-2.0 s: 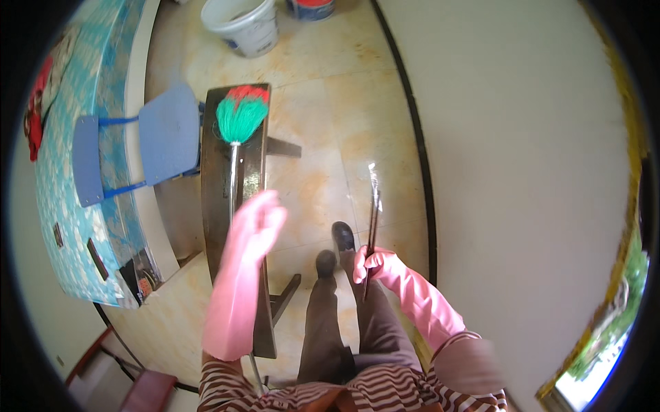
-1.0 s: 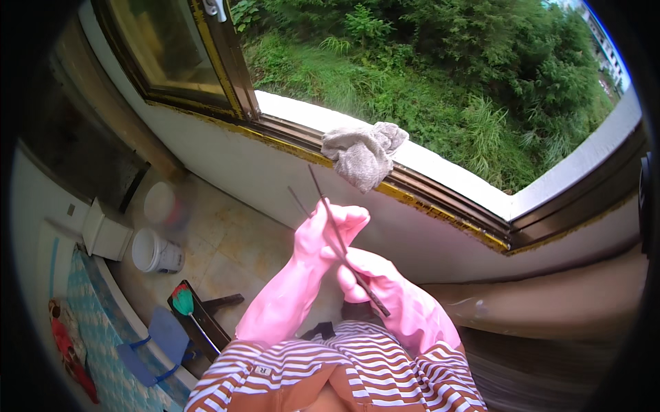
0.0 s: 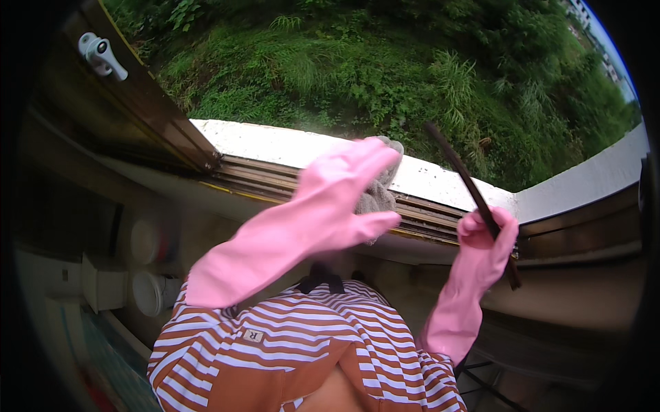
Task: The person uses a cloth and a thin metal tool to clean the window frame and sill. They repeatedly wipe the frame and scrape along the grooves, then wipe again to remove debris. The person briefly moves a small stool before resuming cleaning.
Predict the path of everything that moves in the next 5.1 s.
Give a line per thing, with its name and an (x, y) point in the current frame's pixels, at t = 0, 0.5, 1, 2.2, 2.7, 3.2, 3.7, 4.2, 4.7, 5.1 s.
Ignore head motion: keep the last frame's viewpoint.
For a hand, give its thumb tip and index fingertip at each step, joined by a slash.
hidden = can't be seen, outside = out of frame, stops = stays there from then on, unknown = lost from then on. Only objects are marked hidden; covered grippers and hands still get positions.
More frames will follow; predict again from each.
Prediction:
pair of dark chopsticks: (478, 202) (515, 220) (504, 220) (527, 225) (493, 199) (580, 299) (557, 296) (496, 247) (468, 215) (462, 203)
grey cleaning cloth: (378, 191) (326, 74) (251, 134) (426, 89) (459, 74) (518, 156) (478, 226) (445, 190) (522, 245) (504, 238)
left hand: (389, 212)/(385, 151) (308, 52)/(316, 56) (230, 103)/(238, 97) (443, 50)/(445, 49) outside/(473, 7) (502, 90)/(501, 107) (462, 209)/(473, 184) (530, 271)/(533, 257) (517, 238)/(495, 238) (506, 229)/(473, 230)
right hand: (514, 217)/(486, 213) (541, 238)/(526, 221) (533, 233)/(516, 222) (547, 234)/(536, 218) (510, 190)/(494, 173) (590, 319)/(590, 283) (568, 281)/(560, 273) (508, 222)/(501, 230) (486, 191)/(490, 197) (449, 180)/(455, 171)

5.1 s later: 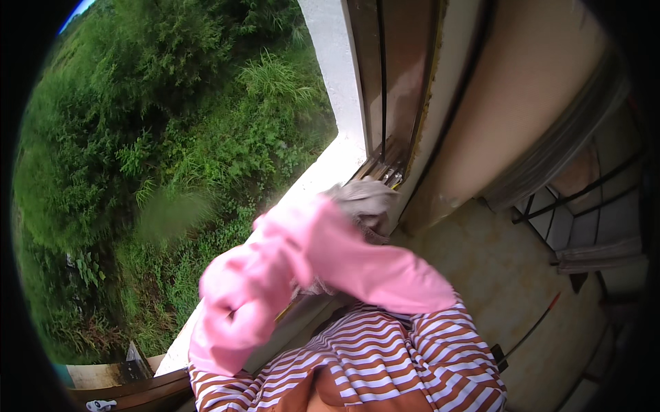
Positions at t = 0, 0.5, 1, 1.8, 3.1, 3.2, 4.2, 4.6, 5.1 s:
pair of dark chopsticks: (270, 271) (255, 269) (273, 250) (275, 234) (269, 237) (264, 233) (271, 258) (273, 252) (291, 247)
grey cleaning cloth: (357, 209) (359, 213) (346, 230) (335, 243) (338, 247) (332, 247) (342, 244) (331, 249) (325, 198)
left hand: (277, 291)/(270, 313) (303, 226)/(310, 250) (321, 223)/(324, 242) (325, 211)/(330, 230) (322, 196)/(334, 210) (318, 195)/(331, 207) (329, 192)/(345, 206) (321, 207)/(334, 212) (325, 254)/(322, 228)
right hand: (267, 242)/(263, 228) (292, 198)/(298, 198) (301, 194)/(312, 191) (307, 183)/(315, 183) (305, 195)/(309, 192) (303, 196)/(306, 193) (312, 189)/(319, 189) (294, 190)/(305, 204) (311, 212)/(300, 185)

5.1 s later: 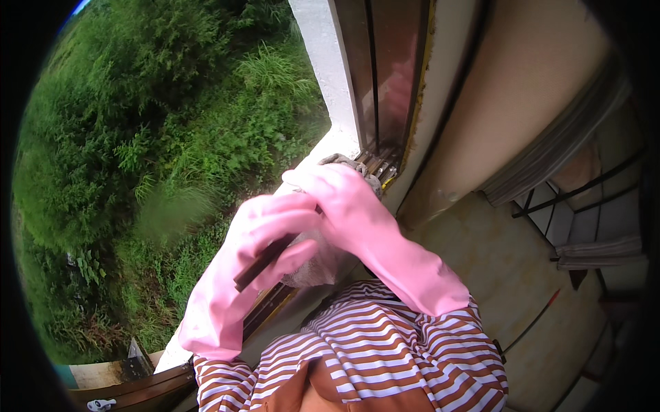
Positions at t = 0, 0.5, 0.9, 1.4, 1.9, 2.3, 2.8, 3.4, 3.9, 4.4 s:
pair of dark chopsticks: (280, 245) (296, 284) (317, 237) (329, 222) (330, 228) (288, 171) (288, 197) (300, 214) (294, 194) (286, 208)
grey cleaning cloth: (322, 247) (322, 247) (322, 247) (322, 247) (322, 247) (303, 222) (308, 238) (318, 223) (314, 226) (312, 237)
left hand: (314, 253)/(311, 225) (319, 271)/(326, 255) (318, 266)/(318, 243) (308, 266)/(313, 240) (319, 283)/(333, 261) (246, 151)/(258, 188) (275, 177)/(272, 206) (293, 229)/(298, 241) (274, 200)/(279, 222) (268, 201)/(274, 235)
right hand: (302, 208)/(290, 181) (322, 224)/(307, 204) (334, 218)/(320, 202) (333, 236)/(318, 214) (325, 195)/(313, 187) (297, 179)/(296, 175) (290, 189)/(283, 179) (317, 185)/(308, 176) (317, 185)/(305, 178) (314, 207)/(298, 200)

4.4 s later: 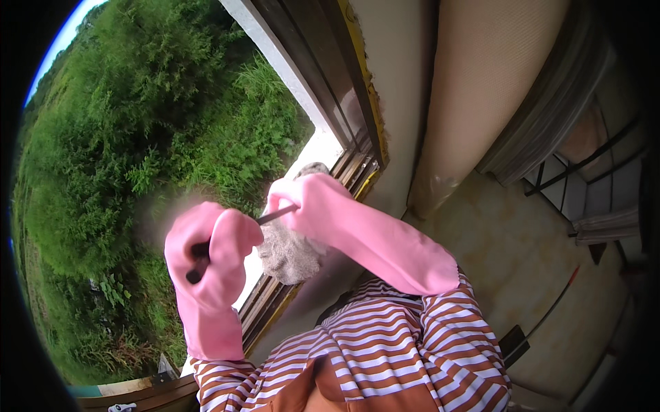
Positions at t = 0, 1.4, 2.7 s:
pair of dark chopsticks: (270, 216) (285, 222) (256, 233)
grey cleaning cloth: (294, 242) (287, 230) (270, 230)
left hand: (237, 215)/(252, 244) (261, 241)/(274, 252) (222, 230)/(233, 248)
right hand: (305, 211)/(288, 207) (296, 187)/(295, 188) (290, 209)/(285, 212)

